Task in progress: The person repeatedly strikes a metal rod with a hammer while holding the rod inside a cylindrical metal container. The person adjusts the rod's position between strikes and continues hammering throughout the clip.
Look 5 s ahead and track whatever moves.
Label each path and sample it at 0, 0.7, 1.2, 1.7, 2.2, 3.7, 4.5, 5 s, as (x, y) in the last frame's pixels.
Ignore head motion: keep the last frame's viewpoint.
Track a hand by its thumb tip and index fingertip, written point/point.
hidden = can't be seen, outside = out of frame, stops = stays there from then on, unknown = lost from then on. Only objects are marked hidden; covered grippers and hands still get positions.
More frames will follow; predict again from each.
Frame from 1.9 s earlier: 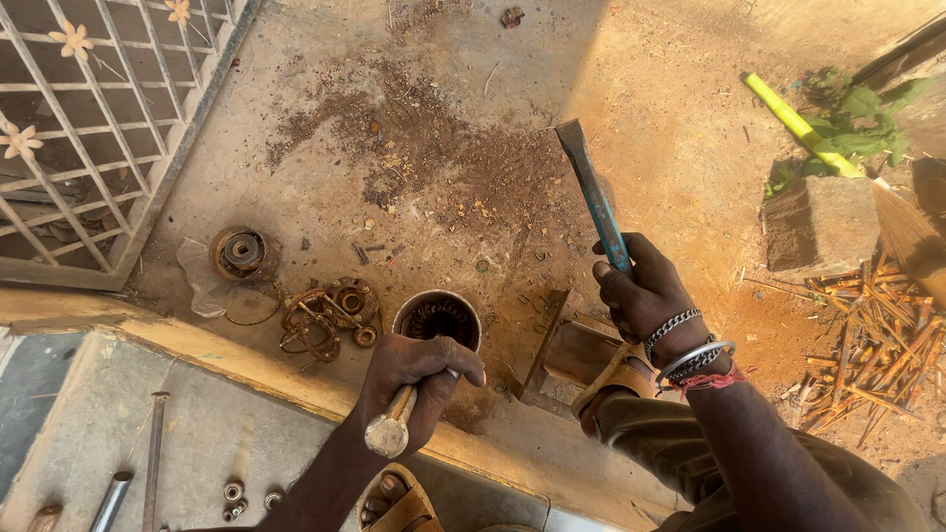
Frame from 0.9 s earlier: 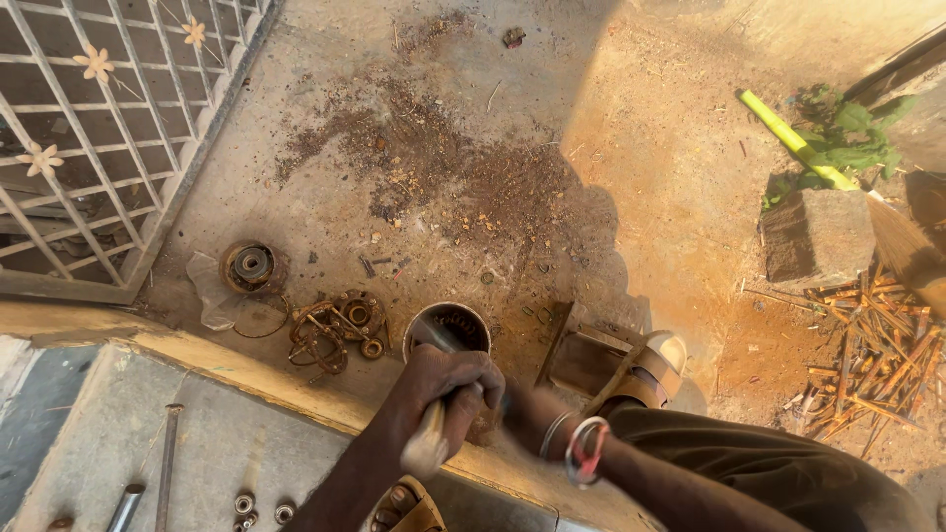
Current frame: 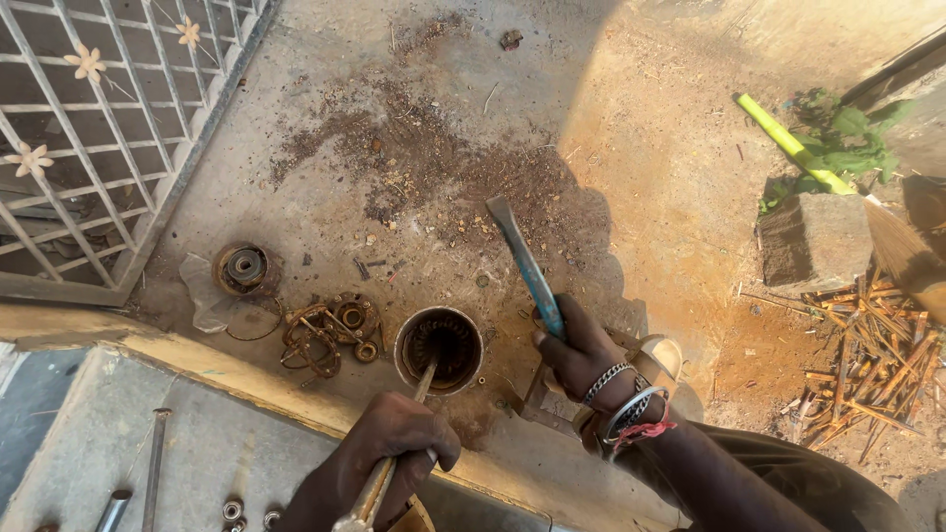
blue flat metal chisel: (532, 278) (557, 260) (549, 258) (547, 265) (542, 263) (548, 256) (534, 264) (470, 386)
long metal rod with flat head: (396, 443) (417, 404) (384, 386) (390, 383) (413, 389) (337, 399) (390, 412) (423, 420)
left hand: (427, 459)/(431, 460) (445, 460)/(452, 471) (387, 452)/(397, 464) (422, 395)/(437, 401) (455, 396)/(467, 399) (388, 369)/(410, 372) (442, 382)/(459, 380) (461, 372)/(486, 368)
right hand: (536, 341)/(540, 327) (552, 320)/(547, 304) (548, 316)/(540, 306) (547, 320)/(541, 309) (545, 321)/(539, 311) (556, 316)/(561, 303) (551, 324)/(553, 307) (504, 396)/(481, 368)

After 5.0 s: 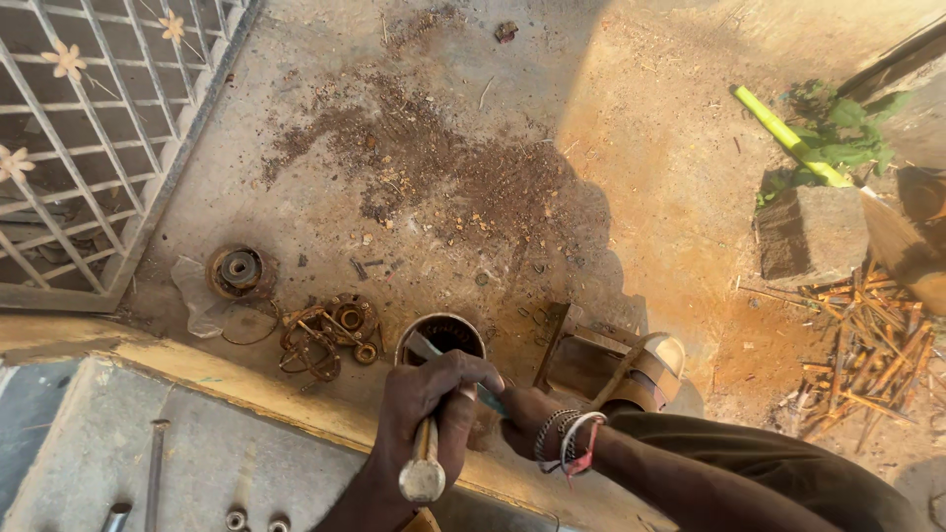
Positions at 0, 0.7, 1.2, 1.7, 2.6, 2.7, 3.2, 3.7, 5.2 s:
blue flat metal chisel: (470, 381) (482, 335) (533, 261) (564, 221) (536, 254) (541, 243) (544, 246) (554, 224) (446, 276)
long metal rod with flat head: (427, 424) (448, 413) (410, 382) (425, 404) (423, 427) (390, 407) (390, 410) (420, 418) (393, 379)
cylindrical metal container: (440, 349) (440, 349) (440, 349) (440, 349) (440, 349) (440, 349) (440, 349) (440, 349) (449, 322)
left hand: (466, 373)/(492, 369) (480, 389)/(487, 389) (447, 348)/(461, 356) (471, 391)/(484, 397) (475, 398)/(492, 416) (416, 440)/(428, 454) (429, 384)/(453, 383) (473, 395)/(473, 403) (433, 354)/(444, 362)
right hand: (505, 391)/(481, 364) (526, 367)/(521, 343) (563, 316)/(562, 281) (582, 277)/(587, 235) (547, 302)/(542, 253) (553, 299)/(551, 247) (557, 307)/(554, 254) (574, 279)/(574, 229) (470, 311)/(479, 305)

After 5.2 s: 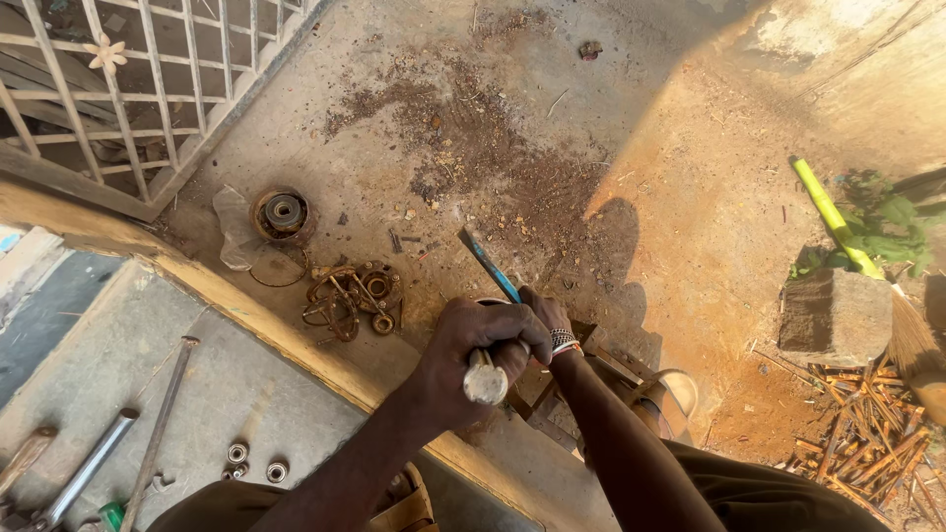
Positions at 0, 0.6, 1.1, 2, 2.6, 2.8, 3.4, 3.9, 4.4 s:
blue flat metal chisel: (495, 272) (551, 307) (726, 249) (727, 260) (753, 279) (718, 349) (723, 292) (809, 271) (856, 318)
long metal rod with flat head: (479, 359) (494, 365) (540, 352) (587, 348) (579, 372) (584, 381) (608, 363) (568, 366) (573, 383)
cylindrical metal container: (488, 318) (520, 339) (536, 327) stops
left hand: (522, 344)/(534, 354) (551, 361)/(550, 368) (571, 360)/(583, 364) (601, 385)/(623, 384) (644, 404)/(594, 414) (678, 416)/(606, 418) (670, 409)/(613, 367) (610, 392)/(539, 389) (633, 405)/(560, 381)
right hand: (511, 311)/(521, 307) (536, 320)/(560, 346) (726, 300)/(709, 327) (722, 299)/(704, 324) (728, 322)/(722, 330) (687, 347)/(683, 359) (695, 320)/(694, 327) (795, 320)/(764, 326) (847, 390)/(796, 390)

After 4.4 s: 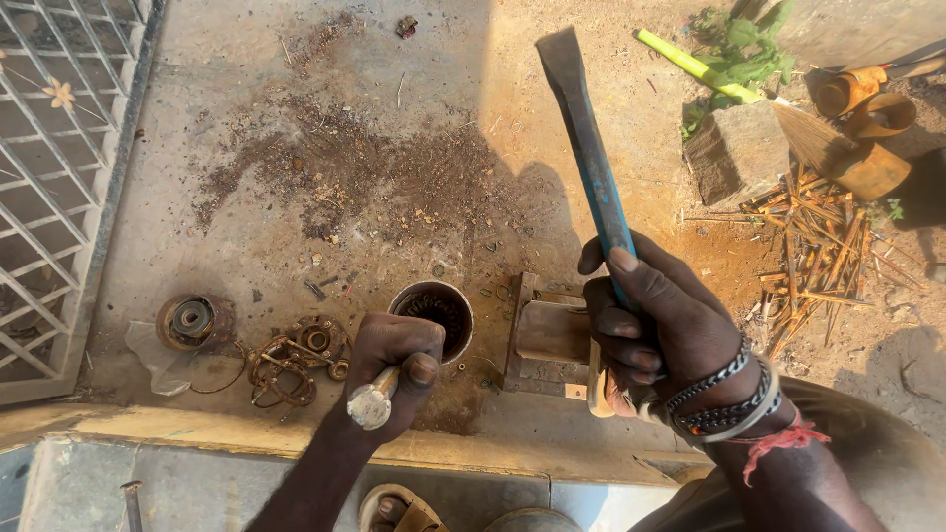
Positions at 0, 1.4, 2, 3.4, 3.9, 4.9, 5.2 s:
blue flat metal chisel: (600, 189) (444, 359) (440, 358) (537, 206) (530, 219) (482, 363) (649, 264)
long metal rod with flat head: (395, 369) (394, 378) (369, 382) (381, 327) (377, 331) (415, 367) (416, 367)
left hand: (433, 366)/(405, 370) (445, 359)/(418, 389) (392, 385)/(379, 405) (364, 387)/(334, 409) (382, 333)/(376, 371) (461, 338)/(433, 365) (466, 334)/(434, 363)
right hand: (620, 256)/(592, 275) (461, 398)/(463, 391) (461, 395)/(459, 384) (537, 273)/(535, 264) (528, 274)/(527, 271) (485, 384)/(491, 378) (575, 291)/(580, 291)

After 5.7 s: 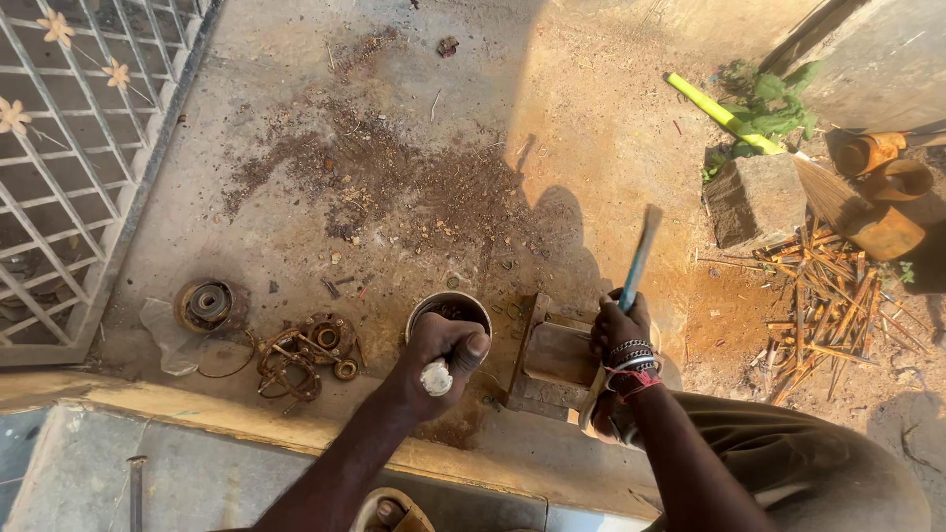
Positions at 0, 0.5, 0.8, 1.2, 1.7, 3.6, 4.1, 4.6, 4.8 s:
blue flat metal chisel: (637, 269) (539, 273) (546, 257) (536, 261) (548, 254) (451, 344) (554, 305) (587, 221) (613, 218)
long metal rod with flat head: (440, 361) (441, 355) (415, 369) (405, 375) (388, 362) (424, 360) (432, 356) (427, 345) (395, 321)
left hand: (488, 344)/(456, 364) (486, 341)/(456, 357) (450, 358)/(424, 372) (432, 349)/(409, 369) (398, 353)/(386, 377) (485, 353)/(444, 369) (484, 347)/(440, 365) (490, 338)/(444, 355) (423, 333)/(380, 366)
right hand: (580, 307)/(586, 307) (550, 330)/(557, 314) (567, 320)/(576, 302) (553, 317)/(560, 299) (561, 308)/(568, 292) (484, 373)/(480, 349) (557, 319)/(564, 309) (579, 290)/(580, 280) (597, 276)/(597, 269)

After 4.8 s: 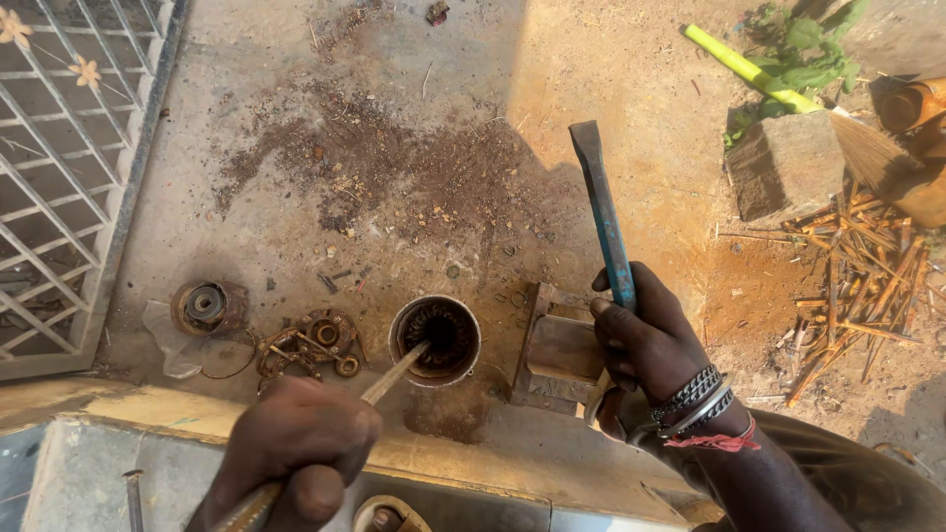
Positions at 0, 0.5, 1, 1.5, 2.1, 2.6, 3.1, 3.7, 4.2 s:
blue flat metal chisel: (610, 236) (581, 230) (551, 222) (525, 208) (513, 248) (519, 246) (544, 228) (567, 227) (561, 221)
long metal rod with flat head: (337, 426) (373, 381) (391, 386) (373, 428) (393, 415) (393, 413) (408, 420) (391, 430) (390, 434)
left hand: (359, 461)/(331, 468) (352, 451)/(322, 470) (408, 412)/(386, 428) (413, 425)/(386, 431) (426, 427)/(399, 433) (424, 419)/(400, 428) (465, 423)/(417, 431) (442, 427)/(410, 443) (432, 432)/(398, 455)
right hand: (594, 305)/(595, 294) (576, 305)/(573, 294) (558, 286)/(556, 289) (539, 275)/(539, 283) (524, 298)/(528, 305) (529, 296)/(532, 304) (569, 270)/(566, 274) (570, 297)/(571, 291) (566, 279)/(562, 275)

